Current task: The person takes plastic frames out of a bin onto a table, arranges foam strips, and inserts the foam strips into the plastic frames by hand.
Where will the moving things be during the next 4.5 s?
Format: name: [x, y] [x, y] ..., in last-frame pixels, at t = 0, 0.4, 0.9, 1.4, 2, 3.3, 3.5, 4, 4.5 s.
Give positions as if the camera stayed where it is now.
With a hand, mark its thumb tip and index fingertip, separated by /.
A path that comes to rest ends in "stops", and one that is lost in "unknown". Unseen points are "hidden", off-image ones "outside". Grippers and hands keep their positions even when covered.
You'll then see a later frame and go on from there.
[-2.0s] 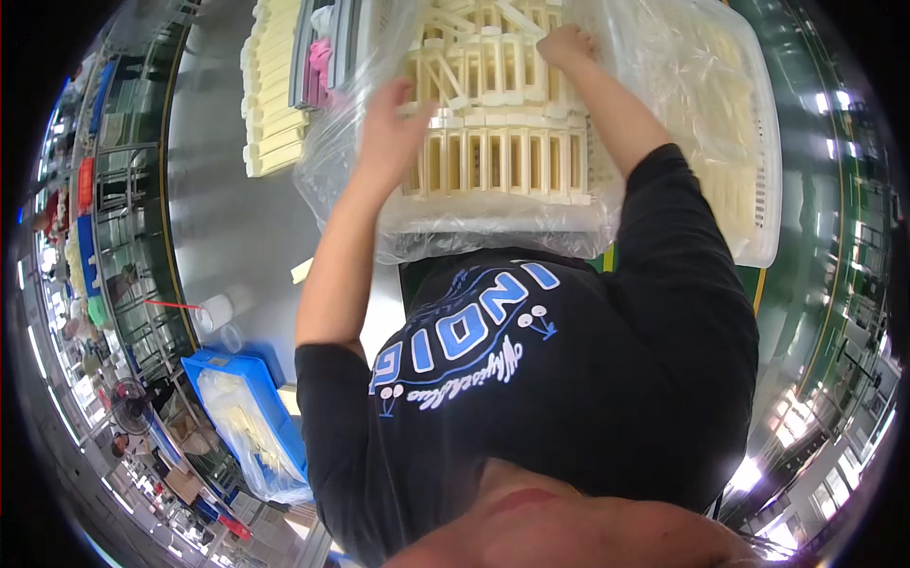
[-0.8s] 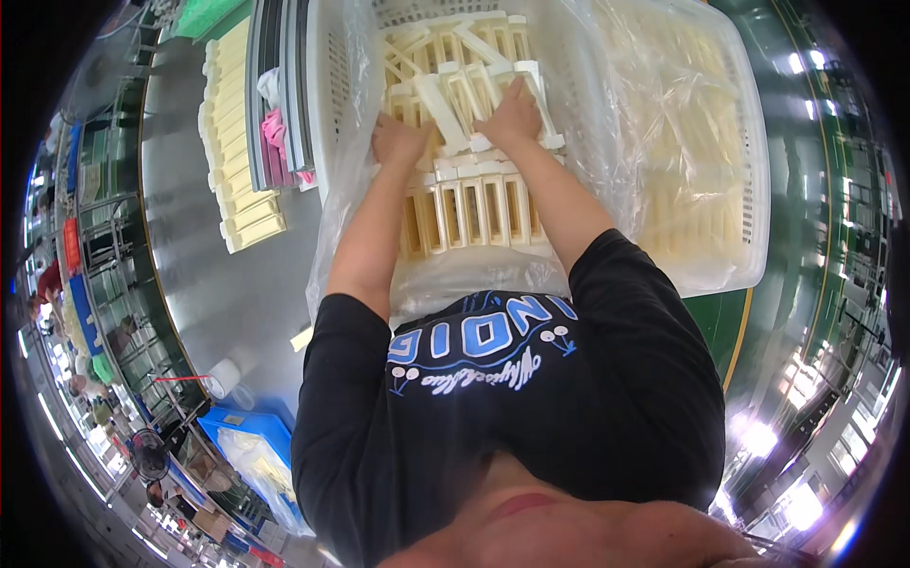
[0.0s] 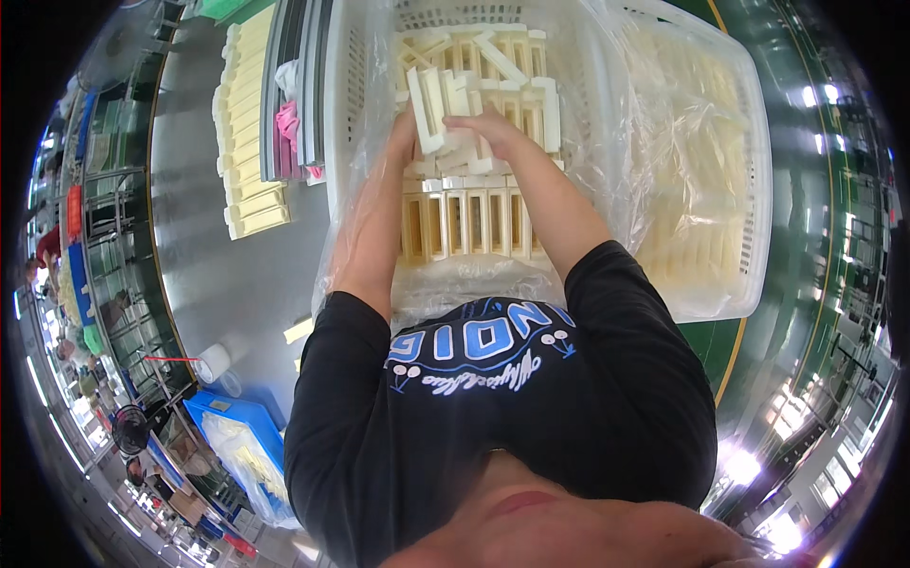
bunch of cream plastic frames: [448, 116] [435, 112] [426, 94] [237, 364] [270, 353] [249, 364] stops
left hand: [416, 92]/[432, 111] [406, 87]/[432, 91] outside [212, 356]/[219, 336] [251, 361]/[270, 365] [260, 360]/[241, 378] [254, 325]/[219, 333] [462, 233]/[463, 213] [424, 120]/[412, 106]
right hand: [446, 123]/[450, 113] [434, 122]/[433, 117] [403, 14]/outside [233, 360]/[224, 353] [263, 354]/[259, 342] [248, 324]/[241, 310] [298, 137]/[297, 127] [338, 193]/[326, 203] [467, 80]/[473, 53]

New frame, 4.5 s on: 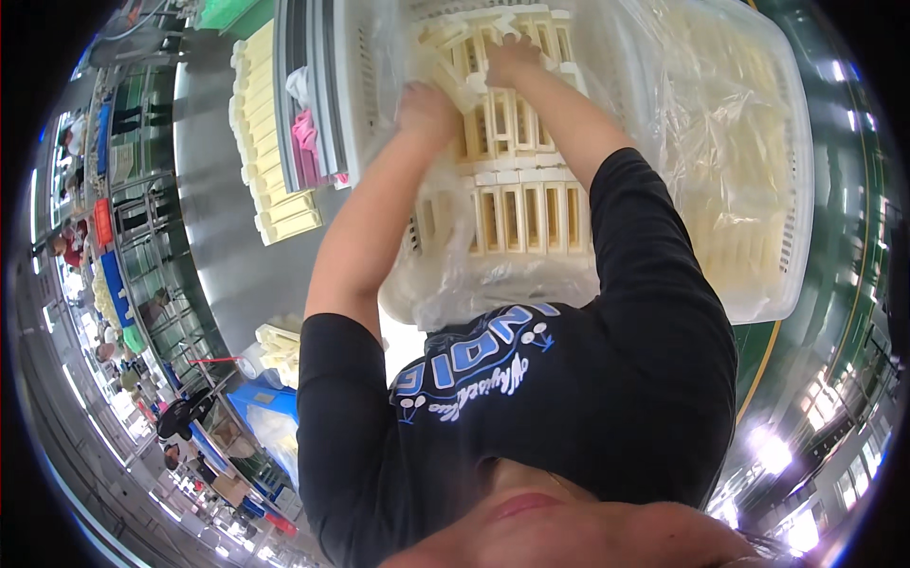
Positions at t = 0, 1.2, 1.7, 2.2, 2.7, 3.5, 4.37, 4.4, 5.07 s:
bunch of cream plastic frames: [491, 85] [472, 73] [482, 71] [504, 84] [509, 101] [496, 101] [500, 67] [487, 68] [287, 397]
left hand: [449, 114]/[435, 99] [447, 66]/[432, 63] [455, 64]/[437, 55] [485, 96]/[487, 100] [478, 107]/[479, 106] [487, 98]/[500, 100] [469, 49]/[481, 45] [471, 37]/[480, 33] [293, 365]/[292, 348]
right hand: [491, 67]/[494, 38] [499, 30]/[518, 28] [507, 26]/[526, 20] [537, 38]/[539, 43] [539, 107]/[560, 91] [509, 106]/[552, 86] [502, 34]/[525, 15] [508, 15]/outside [283, 341]/[283, 316]

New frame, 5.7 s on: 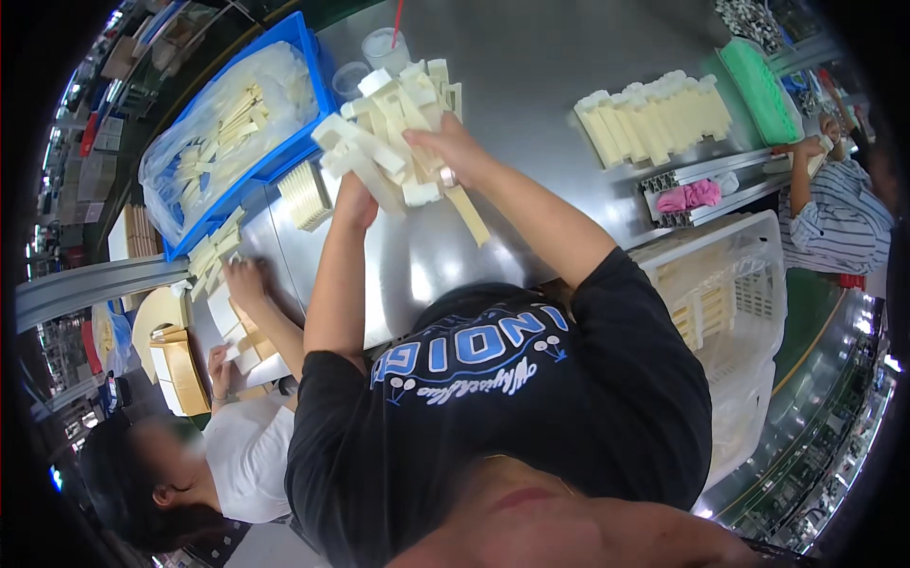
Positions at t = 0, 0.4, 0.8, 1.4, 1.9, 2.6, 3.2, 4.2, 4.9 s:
bunch of cream plastic frames: [387, 139] [400, 133] [417, 124] [418, 127] [401, 125] stops
cream plastic frame: hidden hidden [368, 119] [360, 151] [420, 181] [448, 171] [448, 163] [596, 124] [646, 122]
cream plastic frame: hidden hidden hidden hidden hidden [410, 168] [410, 168] [421, 171] [411, 206]
pale yellow foam strip: [498, 210] [498, 210] [498, 210] [498, 210] [499, 188] [464, 186] [451, 172] [600, 129] [648, 126]
left hand: [367, 143]/[381, 135] [393, 135]/[390, 128] [394, 125]/[374, 120] [355, 133]/[368, 135] [416, 179]/[433, 181] [439, 167]/[453, 161] [435, 171]/[439, 152] [410, 174]/[400, 174] [392, 222]/[386, 226]
right hand: [407, 131]/[420, 118] [423, 140]/[446, 107] [458, 120]/[468, 108] [476, 118]/[485, 99] [506, 199]/[511, 187] [468, 185]/[470, 185] [458, 190]/[454, 151] [590, 135]/[595, 124] [600, 118]/[605, 102]

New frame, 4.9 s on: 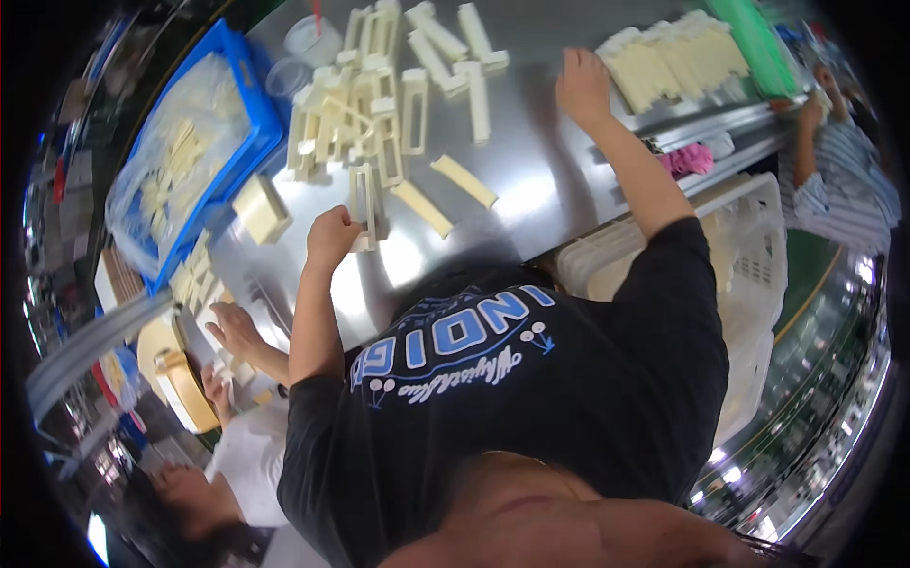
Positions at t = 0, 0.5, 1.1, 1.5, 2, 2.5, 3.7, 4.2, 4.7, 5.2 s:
cream plastic frame: [364, 203] [351, 240] [380, 190] [382, 176] [363, 185] [472, 103] [612, 89] stops
cream plastic frame: [388, 145] [388, 145] [388, 145] [388, 145] [388, 145] [388, 145] [384, 147] [391, 147] [382, 136] [558, 76]
pale yellow foam strip: [465, 180] [456, 174] [425, 201] [397, 195] [368, 186] [474, 110] [614, 94] stops
pale yellow foam strip: hidden hidden hidden [472, 179] [472, 179] [472, 179] [440, 168] [390, 179] [379, 148] [559, 81]
left hand: [350, 222]/[345, 225] [357, 241]/[363, 224] [382, 167]/[398, 166] [374, 170]/[387, 148] [379, 164]/[379, 144] [459, 181]/[428, 134] [379, 150]/[377, 144] [377, 154]/[393, 130] [388, 145]/[396, 126] [396, 138]/[378, 124]
right hand: [564, 74]/[569, 55] [465, 187]/[460, 167] [430, 187]/[427, 192] [404, 183]/[409, 136] [404, 182]/[385, 151] [485, 104]/[488, 83] [447, 149]/[456, 158] [407, 167]/[404, 118] [406, 160]/[390, 128] [560, 86]/[566, 70]

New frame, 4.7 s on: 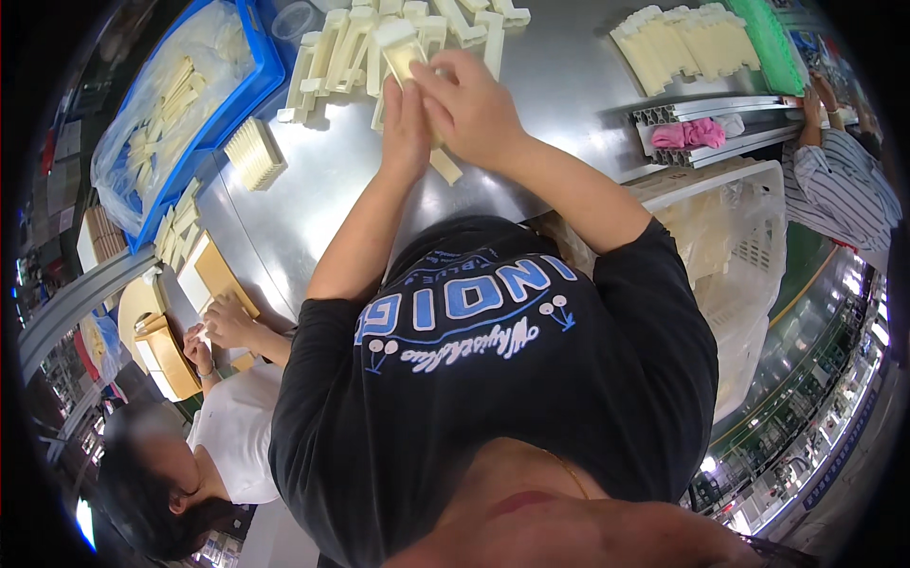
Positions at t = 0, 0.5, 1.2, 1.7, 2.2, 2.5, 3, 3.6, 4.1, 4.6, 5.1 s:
cream plastic frame: [405, 68] [578, 42] [617, 57] [617, 57] [617, 57] [617, 57] [617, 57] hidden hidden hidden hidden
cream plastic frame: hidden [402, 74] [357, 88] [403, 84] [405, 77] [408, 73] [424, 59] [607, 57] stops
cream plastic frame: [428, 55] [428, 55] [428, 55] [428, 55] [428, 55] [428, 55] [428, 55] [428, 55] [418, 82] [423, 67] [423, 70]
pale yellow foam strip: [408, 71] [580, 46] [619, 61] [619, 61] [619, 61] [619, 61] [619, 61] hidden hidden hidden hidden
pale yellow foam strip: [475, 135] [475, 135] [474, 131] [415, 96] [421, 92] [424, 90] [428, 66] [609, 62] stops
pale yellow foam strip: [442, 162] [442, 162] [442, 162] [442, 162] [442, 162] [442, 162] [442, 162] [442, 162] [422, 147] [448, 91] [430, 85]
left hand: [406, 83]/[414, 67] [409, 83]/[392, 68] [358, 94]/[359, 91] [396, 88]/[402, 76] [393, 82]/[402, 58] [395, 80]/[405, 57] [454, 89]/[427, 66] [421, 78]/[406, 77] [398, 96]/[391, 97] [424, 86]/[426, 75] [403, 79]/[422, 63]
right hand: [427, 95]/[415, 60] [578, 53]/[585, 39] [481, 143]/[479, 137] [424, 106]/[424, 77] [428, 103]/[433, 48] [432, 100]/[434, 46] [441, 91]/[435, 57] [534, 89]/[536, 91] [437, 151]/[425, 132] [445, 82]/[440, 93] [433, 93]/[441, 46]

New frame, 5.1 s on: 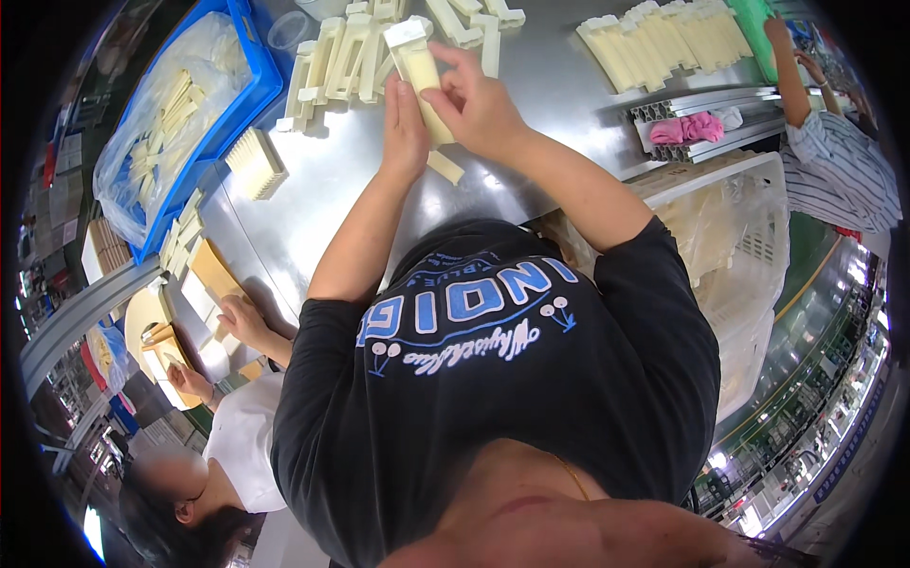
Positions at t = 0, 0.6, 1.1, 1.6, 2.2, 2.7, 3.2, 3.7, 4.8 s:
cream plastic frame: [418, 74] [504, 48] [593, 59] stops
cream plastic frame: [401, 50] [401, 50] [410, 62] [421, 67] [384, 92] [379, 95] [405, 101] [401, 99] [630, 52]
pale yellow foam strip: [425, 88] [508, 60] [596, 63] stops
pale yellow foam strip: [442, 165] [442, 165] [442, 165] [420, 146] [422, 176] [424, 134] [387, 128] [396, 112] [633, 58]
left hand: [400, 83]/[418, 67] [499, 120]/[482, 82] [412, 76]/[390, 67] [410, 70]/[403, 70] [395, 79]/[399, 78] [396, 81]/[389, 82] [404, 102]/[411, 88] [388, 100]/[404, 80] [450, 130]/[455, 116]
right hand: [429, 96]/[436, 50] [496, 66]/[503, 46] [547, 63]/[550, 56] [433, 160]/[426, 142] [468, 144]/[468, 141] [471, 91]/[475, 95] [429, 112]/[428, 69] [424, 118]/[421, 68] [624, 60]/[633, 51]

